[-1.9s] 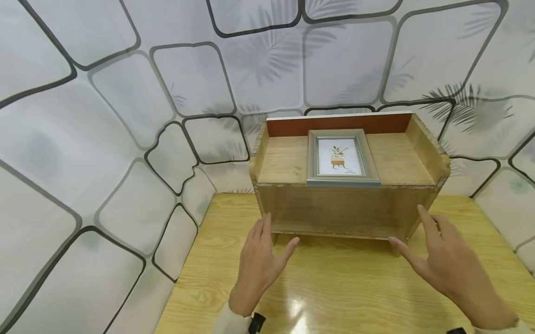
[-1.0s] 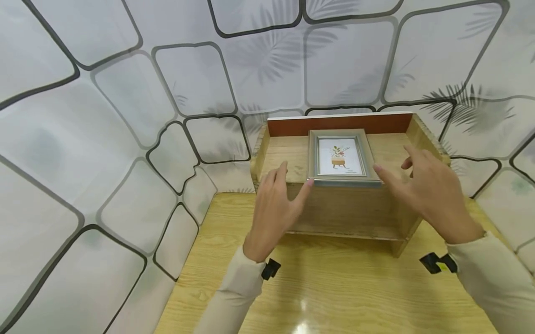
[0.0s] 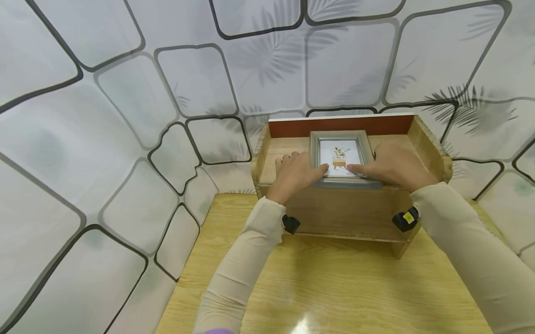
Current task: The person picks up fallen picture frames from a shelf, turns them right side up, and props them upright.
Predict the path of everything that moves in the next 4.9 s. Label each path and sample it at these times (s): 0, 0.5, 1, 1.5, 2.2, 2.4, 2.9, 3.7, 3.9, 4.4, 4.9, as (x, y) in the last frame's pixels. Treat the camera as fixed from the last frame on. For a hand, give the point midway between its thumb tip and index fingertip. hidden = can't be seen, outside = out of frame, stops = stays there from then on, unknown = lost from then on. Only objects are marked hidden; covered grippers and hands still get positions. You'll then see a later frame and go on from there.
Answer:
silver picture frame with plant print: (341, 158) (341, 158) (342, 154) (345, 142) (349, 121) stops
left hand: (319, 171) (316, 174) (315, 170) (321, 158) (315, 133) (316, 130) (318, 128) (318, 131) stops
right hand: (361, 169) (360, 168) (359, 165) (365, 156) (371, 136) (373, 130) (377, 124) (379, 113) (384, 90) (328, 77) (324, 84)

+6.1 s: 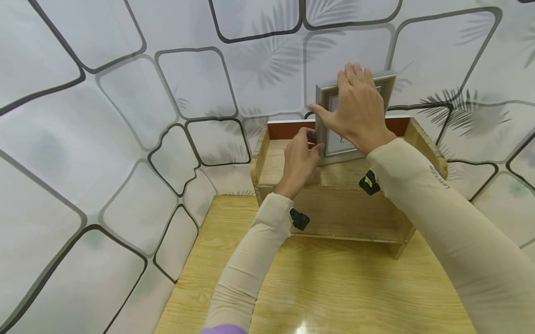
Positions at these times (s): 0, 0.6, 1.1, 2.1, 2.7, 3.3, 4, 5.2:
left hand: (320, 138) (322, 141) (324, 143) (331, 146) (337, 147) (342, 149) (339, 158) (341, 160)
right hand: (325, 90) (328, 91) (330, 93) (333, 93) (339, 94) (343, 95) stops

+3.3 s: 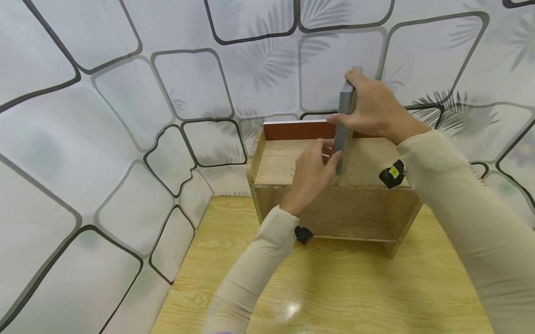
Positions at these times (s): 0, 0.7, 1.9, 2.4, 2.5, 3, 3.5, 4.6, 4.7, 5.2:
silver picture frame with plant print: (346, 124) (350, 125) (349, 126) (343, 125) (341, 125) (333, 127) (327, 129) stops
left hand: (336, 149) (333, 158) (335, 160) (321, 158) (318, 157) (308, 158) (302, 159) (330, 149) (334, 147) (333, 145)
right hand: (337, 96) (342, 96) (341, 95) (331, 97) (328, 97) (314, 100) (303, 104) (313, 70) (313, 71) (312, 79)

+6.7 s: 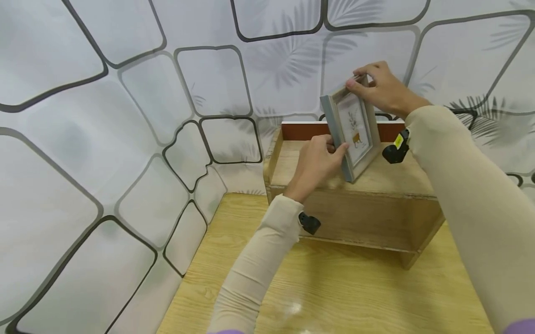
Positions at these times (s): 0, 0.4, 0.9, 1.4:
silver picture frame with plant print: (353, 129) (357, 128) (362, 128) (368, 129)
left hand: (344, 147) (340, 145) (338, 138) (338, 134)
right hand: (352, 77) (363, 80) (375, 77) (387, 79)

